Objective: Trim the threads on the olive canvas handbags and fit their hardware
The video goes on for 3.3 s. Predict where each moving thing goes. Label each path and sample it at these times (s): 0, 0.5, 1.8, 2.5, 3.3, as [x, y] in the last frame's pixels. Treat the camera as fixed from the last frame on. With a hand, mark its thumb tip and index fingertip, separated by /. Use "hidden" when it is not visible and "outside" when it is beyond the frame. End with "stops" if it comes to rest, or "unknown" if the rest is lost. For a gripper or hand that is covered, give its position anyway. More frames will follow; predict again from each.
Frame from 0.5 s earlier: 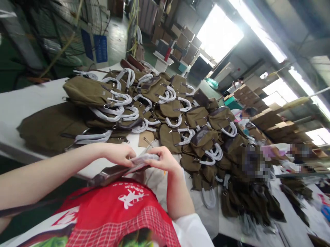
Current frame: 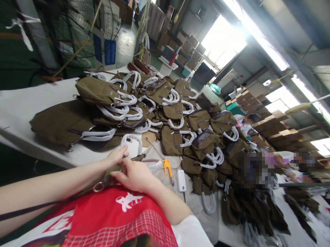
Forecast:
olive canvas handbag: [109, 180] [107, 179] [120, 174] [122, 172] [120, 173]
right hand: [111, 176]/[119, 165] [125, 164]/[124, 164] [145, 162]/[144, 159] [143, 169]/[145, 168] [141, 167]/[142, 169]

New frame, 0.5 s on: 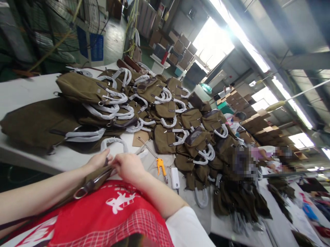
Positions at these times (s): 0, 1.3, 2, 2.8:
olive canvas handbag: [95, 181] [110, 175] [113, 173] [110, 174]
right hand: [115, 164]/[114, 164] [137, 161]/[136, 158] [135, 168]/[137, 167] [133, 167]/[134, 168]

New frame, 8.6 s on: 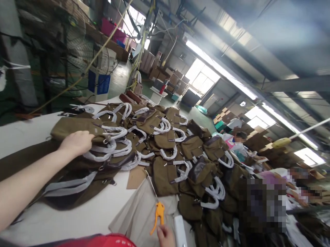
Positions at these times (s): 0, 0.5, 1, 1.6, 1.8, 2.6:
olive canvas handbag: [77, 130] [141, 208] [122, 242] outside outside outside
orange air blow gun: [159, 213] [165, 231] [165, 231] [165, 231] [165, 231] hidden
left hand: [94, 138]/[93, 142] [127, 235]/[133, 231] [121, 220]/[129, 211] [129, 178]/[123, 190] [128, 191]/[122, 199] [127, 197]/[122, 211]
right hand: [158, 224]/[156, 229] [159, 184]/[161, 186] [153, 238]/[155, 241] outside/[111, 227] outside/[106, 232] [151, 212]/[150, 210]

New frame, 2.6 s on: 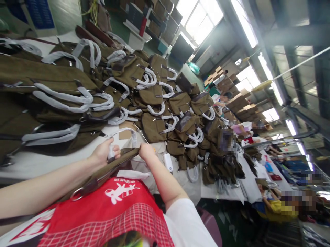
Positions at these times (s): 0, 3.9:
right hand: [141, 149]/[140, 149] [152, 153]/[150, 157]

